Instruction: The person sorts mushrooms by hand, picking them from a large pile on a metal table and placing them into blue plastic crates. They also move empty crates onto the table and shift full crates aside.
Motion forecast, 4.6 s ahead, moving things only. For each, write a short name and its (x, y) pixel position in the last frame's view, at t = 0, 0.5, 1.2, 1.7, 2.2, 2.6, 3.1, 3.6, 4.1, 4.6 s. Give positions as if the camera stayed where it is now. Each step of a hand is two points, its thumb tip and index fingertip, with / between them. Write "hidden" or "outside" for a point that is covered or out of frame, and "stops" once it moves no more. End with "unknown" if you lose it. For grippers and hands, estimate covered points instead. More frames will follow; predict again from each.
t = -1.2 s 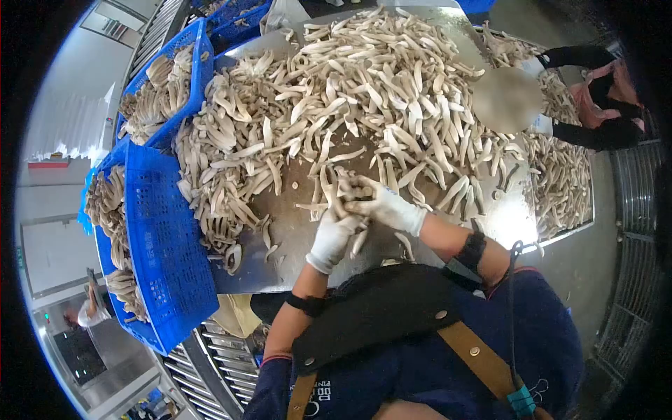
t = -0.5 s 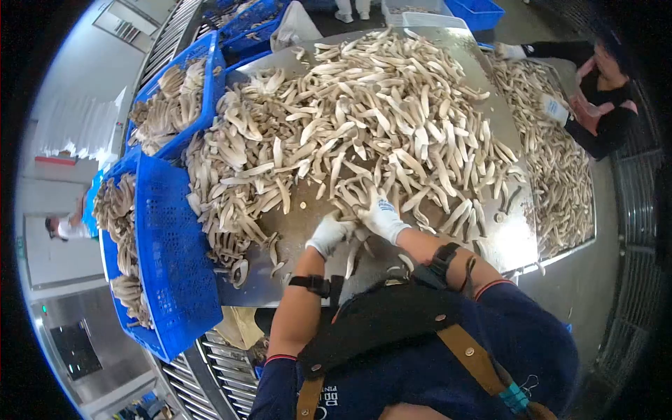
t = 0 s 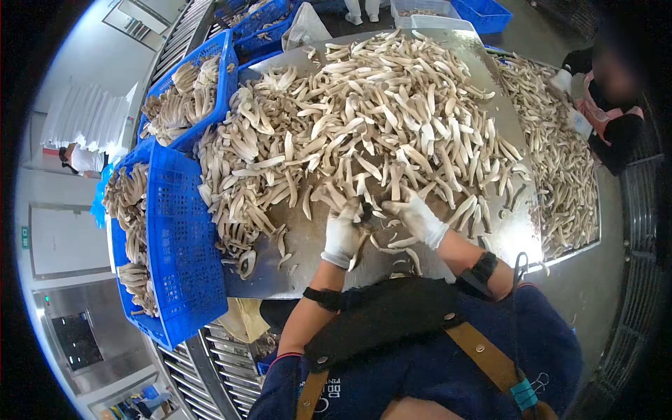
small bunch of long beige mushrooms: (339, 198) (357, 211) (329, 198) (352, 228) hidden hidden hidden hidden hidden hidden
cluster of pale mushroom stems: hidden hidden hidden hidden (259, 202) (319, 190) (336, 201) (337, 189) (296, 206) hidden
left hand: (355, 203)/(359, 191) (369, 213)/(371, 204) (339, 194)/(340, 196) (361, 234)/(363, 233) (281, 207)/(255, 217) (324, 200)/(318, 190) (341, 213)/(324, 192) (339, 196)/(337, 189) (302, 205)/(298, 198) (236, 232)/(220, 235)
right hand: (382, 204)/(381, 187) (382, 200)/(378, 183) (387, 208)/(380, 190) (346, 185)/(354, 165) (369, 183)/(358, 164) (407, 142)/(414, 119) (349, 211)/(328, 187) (355, 194)/(350, 171) (356, 150)/(341, 124) (277, 217)/(270, 200)

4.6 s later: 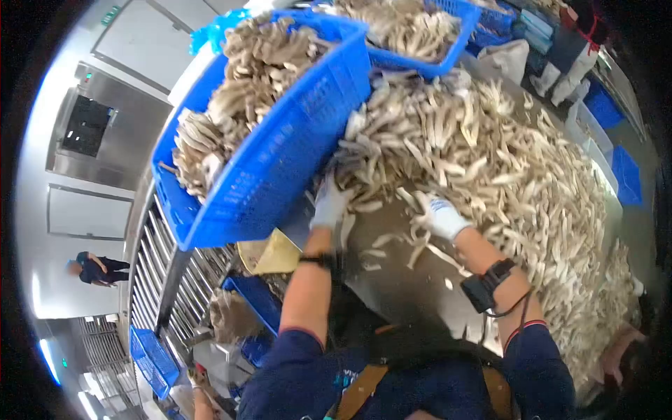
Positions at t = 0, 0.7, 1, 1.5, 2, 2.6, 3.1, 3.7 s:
large clump of beige mushrooms: (352, 173) (446, 233) (475, 244) (465, 251) (479, 257) (468, 263) (506, 267) (488, 255)
left hand: (355, 189)/(331, 174) (434, 236)/(431, 204) (449, 240)/(469, 243) (463, 247)/(486, 237) (482, 278)/(492, 263) (482, 281)/(461, 253) (505, 290)/(497, 257) (479, 280)/(490, 261)
right hand: (416, 221)/(417, 197) (473, 248)/(472, 207) (472, 284)/(494, 241) (502, 296)/(502, 274) (508, 395)/(514, 386) (491, 304)/(502, 280) (517, 296)/(518, 278) (509, 309)/(516, 281)

